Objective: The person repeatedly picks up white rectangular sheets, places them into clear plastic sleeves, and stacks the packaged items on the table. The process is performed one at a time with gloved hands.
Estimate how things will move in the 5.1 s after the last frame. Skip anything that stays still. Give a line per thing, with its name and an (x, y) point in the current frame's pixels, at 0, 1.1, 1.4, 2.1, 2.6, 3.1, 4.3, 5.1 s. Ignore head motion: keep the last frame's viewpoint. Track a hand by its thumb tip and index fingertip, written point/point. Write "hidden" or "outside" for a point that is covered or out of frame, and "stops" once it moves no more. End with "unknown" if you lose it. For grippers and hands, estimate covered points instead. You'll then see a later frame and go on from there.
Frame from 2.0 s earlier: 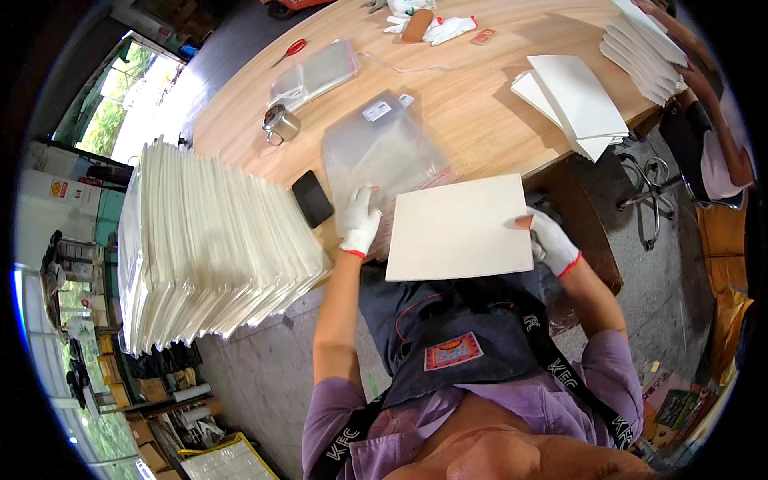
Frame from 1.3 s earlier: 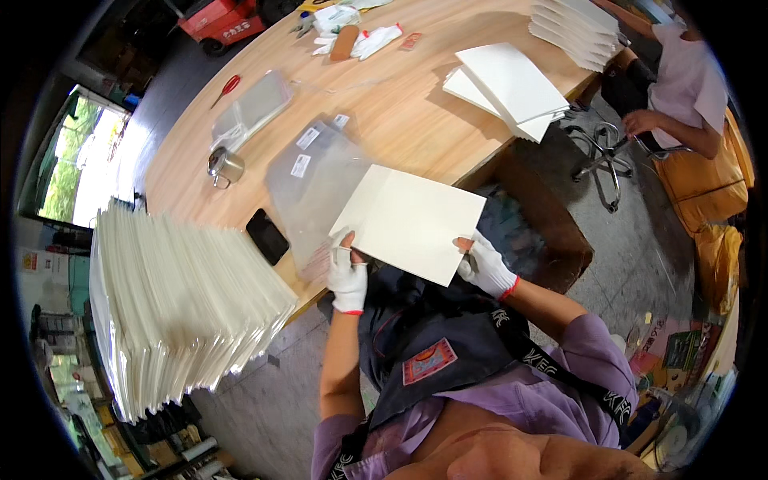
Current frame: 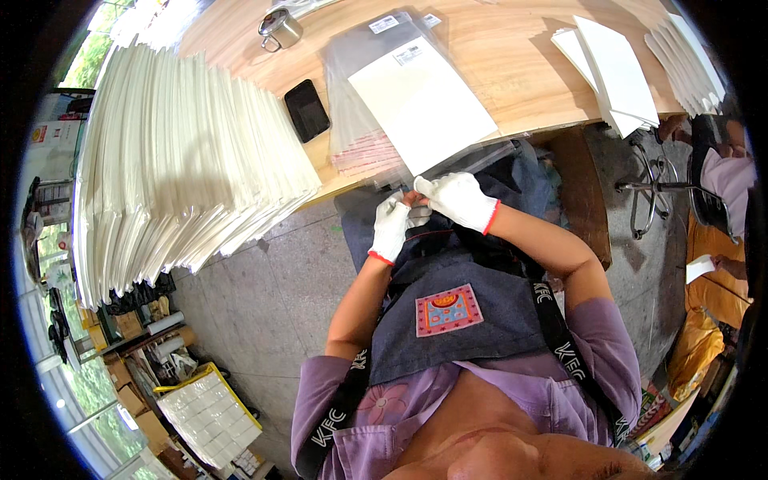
white rectangular sheet: (422, 104) (411, 130) (412, 137) (73, 174) (71, 194) hidden hidden hidden
white rectangular sheet: (619, 70) (619, 70) (619, 70) (619, 70) (619, 70) (619, 70) (471, 170) (471, 138)
clear plastic sleeve: (425, 110) (411, 130) (412, 137) (72, 176) (71, 194) hidden hidden hidden
clear plastic sleeve: hidden hidden hidden (393, 103) (393, 103) (393, 103) (394, 80) (390, 90)
left hand: (410, 195)/(419, 196) (392, 199)/(389, 197) (383, 198)/(390, 202) (78, 331)/(79, 299) (136, 272)/(132, 252) (356, 236)/(359, 225) (383, 131)/(384, 114) (390, 137)/(404, 118)
right hand: (427, 197)/(428, 188) (481, 167)/(487, 164) (489, 152)/(486, 165) (198, 64)/(232, 99) (188, 76)/(220, 106) (625, 119)/(617, 119) (542, 169)/(524, 170) (519, 178)/(512, 171)

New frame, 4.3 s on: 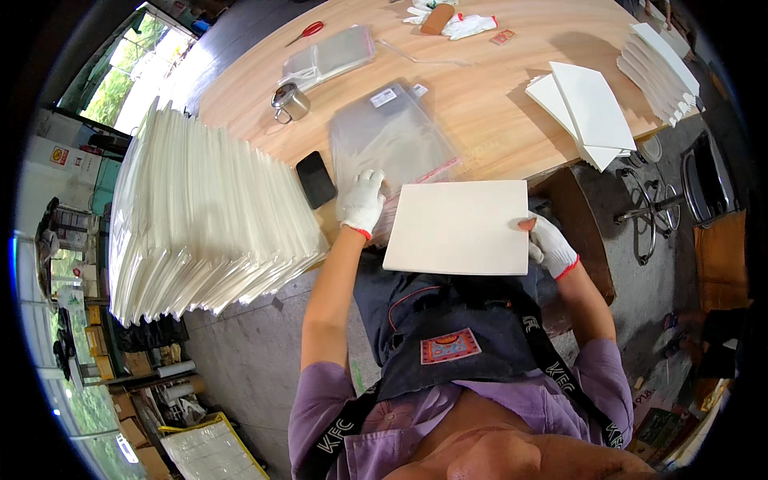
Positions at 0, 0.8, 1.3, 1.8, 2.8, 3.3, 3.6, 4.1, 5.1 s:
white rectangular sheet: (458, 227) (457, 197) (439, 192) (413, 180) (417, 185) (411, 191) (408, 202) (352, 180) hidden
clear plastic sleeve: (390, 150) (387, 160) (400, 166) (417, 185) (421, 192) (411, 191) (409, 202) (359, 177) hidden
left hand: (382, 197)/(383, 182) (388, 203)/(399, 185) (408, 231)/(417, 223) (416, 259)/(422, 259) (406, 268)/(412, 272) (405, 266)/(404, 263) (383, 260)/(381, 258) (358, 284)/(337, 283) (329, 315)/(325, 307)
right hand: (523, 217)/(508, 220) (504, 229)/(498, 223) (485, 219)/(480, 217) (453, 251)/(441, 247) (579, 206)/(575, 203) (475, 222)/(480, 216) (478, 208)/(482, 211) (445, 216)/(442, 227) (558, 143)/(550, 138)

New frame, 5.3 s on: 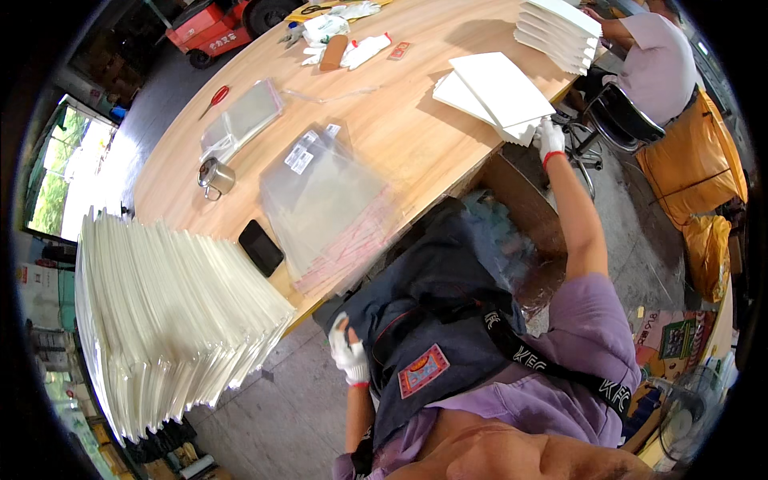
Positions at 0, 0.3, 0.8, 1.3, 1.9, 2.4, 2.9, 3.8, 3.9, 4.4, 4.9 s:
white rectangular sheet: (502, 88) (499, 86) (430, 145) (412, 228) (384, 233) (349, 212) (349, 214) (350, 223) (349, 234) (350, 236) (117, 277)
clear plastic sleeve: (326, 206) (326, 206) (319, 206) (315, 208) (331, 219) (356, 215) (355, 216) (353, 226) (349, 235) (350, 236) (107, 302)
left hand: (351, 330)/(346, 320) (347, 281)/(337, 265) (343, 253)/(331, 237) (332, 258)/(332, 246) (351, 256)/(354, 251) (387, 286)/(393, 282) (368, 296)/(376, 294) (374, 300)/(370, 297) (357, 302)/(356, 300) (339, 295)/(345, 301) (134, 458)/(136, 431)
right hand: (546, 117)/(541, 122) (541, 97)/(547, 104) (499, 134)/(492, 140) (475, 212)/(465, 218) (447, 227)/(437, 226) (418, 258)/(405, 256) (381, 293)/(381, 285) (427, 239)/(422, 231) (417, 241)/(424, 235) (408, 235)/(409, 244) (205, 205)/(227, 232)

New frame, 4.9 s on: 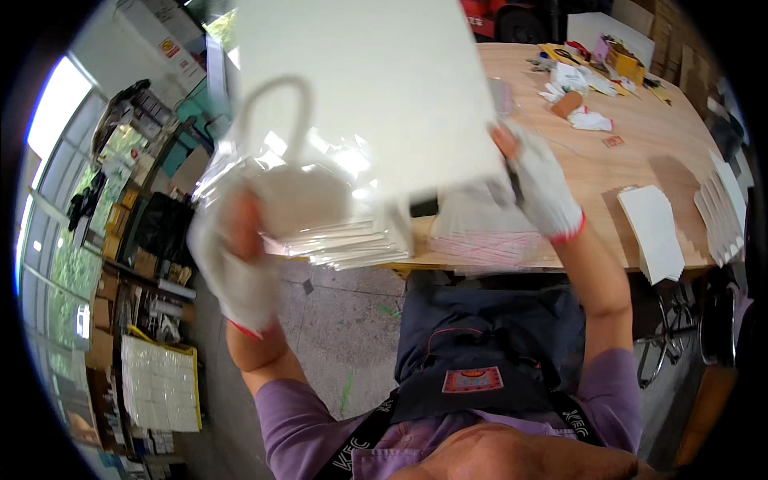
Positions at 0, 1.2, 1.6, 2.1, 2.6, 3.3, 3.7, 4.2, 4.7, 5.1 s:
white rectangular sheet: (652, 230) (652, 230) (656, 225) (546, 279) (539, 261) (508, 239) (500, 226) (495, 230) (495, 233) (487, 245)
clear plastic sleeve: hidden (502, 202) (502, 202) (502, 193) (503, 197) (509, 241) (500, 231) (496, 235) (496, 238) (487, 245)
left hand: (240, 194)/(265, 185) (483, 271)/(490, 249) (486, 244)/(492, 227) (474, 232)/(479, 223) (482, 243)/(487, 219) (490, 306)/(498, 307) (470, 295)/(474, 299) (462, 298)/(465, 304) (466, 302)/(473, 293) (444, 284)/(441, 283)
right hand: (495, 124)/(485, 152) (661, 274)/(653, 282) (682, 259)/(676, 265) (597, 290)/(588, 288) (569, 297)/(566, 295) (529, 297)/(525, 287) (500, 299)/(497, 293) (563, 282)/(562, 283) (554, 287)/(553, 274) (534, 277)/(538, 282)

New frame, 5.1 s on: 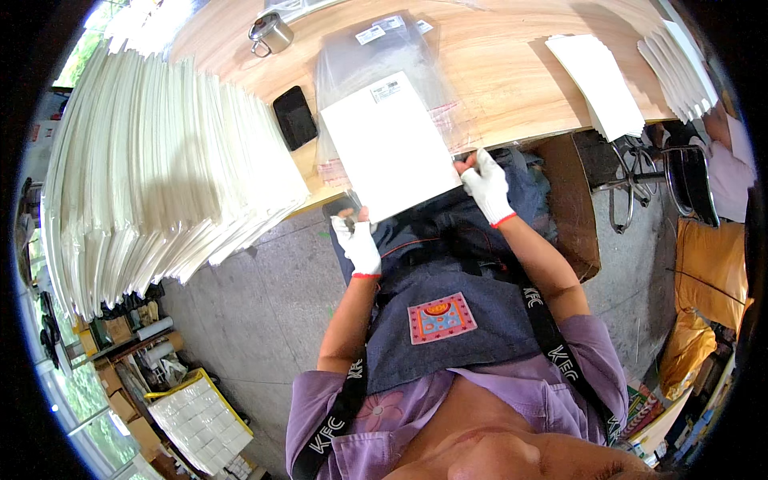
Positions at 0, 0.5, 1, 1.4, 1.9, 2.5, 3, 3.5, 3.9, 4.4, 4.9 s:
white rectangular sheet: (390, 146) (372, 127) hidden (65, 219) hidden hidden hidden hidden hidden hidden hidden
white rectangular sheet: (598, 84) (598, 84) (598, 84) (598, 84) (598, 84) (598, 84) (598, 84) (598, 84) (598, 84) (594, 80) (532, 107)
clear plastic sleeve: (390, 146) (371, 128) hidden (65, 219) hidden hidden hidden hidden hidden hidden hidden
tall stack of sleeved white sheets: (162, 178) (162, 178) (162, 178) (162, 178) (175, 181) (166, 182) (147, 143) (153, 95) (152, 84) (146, 81) (146, 81)
right hand: (461, 163)/(467, 167) (453, 175)/(439, 183) (51, 131)/(92, 134) (129, 92)/(136, 122) (317, 186)/(313, 182) (305, 182)/(300, 175) (294, 160)/(286, 160) (563, 137)/(553, 127) (620, 149)/(615, 151) (636, 125)/(626, 131) (598, 147)/(584, 135)

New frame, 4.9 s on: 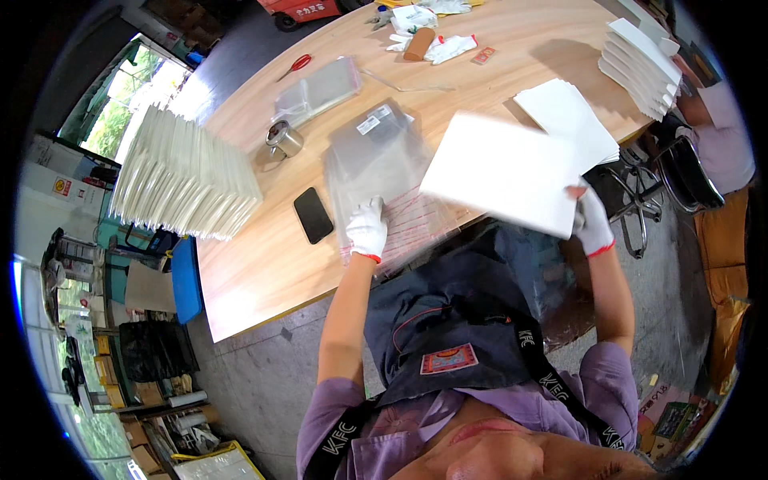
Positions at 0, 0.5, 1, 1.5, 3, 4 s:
white rectangular sheet: (502, 173) (450, 208) (433, 211) (413, 209) (398, 212) (406, 233)
clear plastic sleeve: (384, 182) (379, 180) (387, 187) (416, 213) (401, 217) (405, 233)
left hand: (383, 222)/(375, 205) (374, 216)/(380, 201) (389, 213)/(391, 205) (432, 282)/(441, 276) (405, 285)/(402, 288) (410, 264)/(419, 255)
right hand: (571, 188)/(559, 181) (501, 228)/(495, 221) (484, 236)/(479, 231) (459, 261)/(451, 250) (488, 246)/(475, 226) (477, 237)/(478, 245)

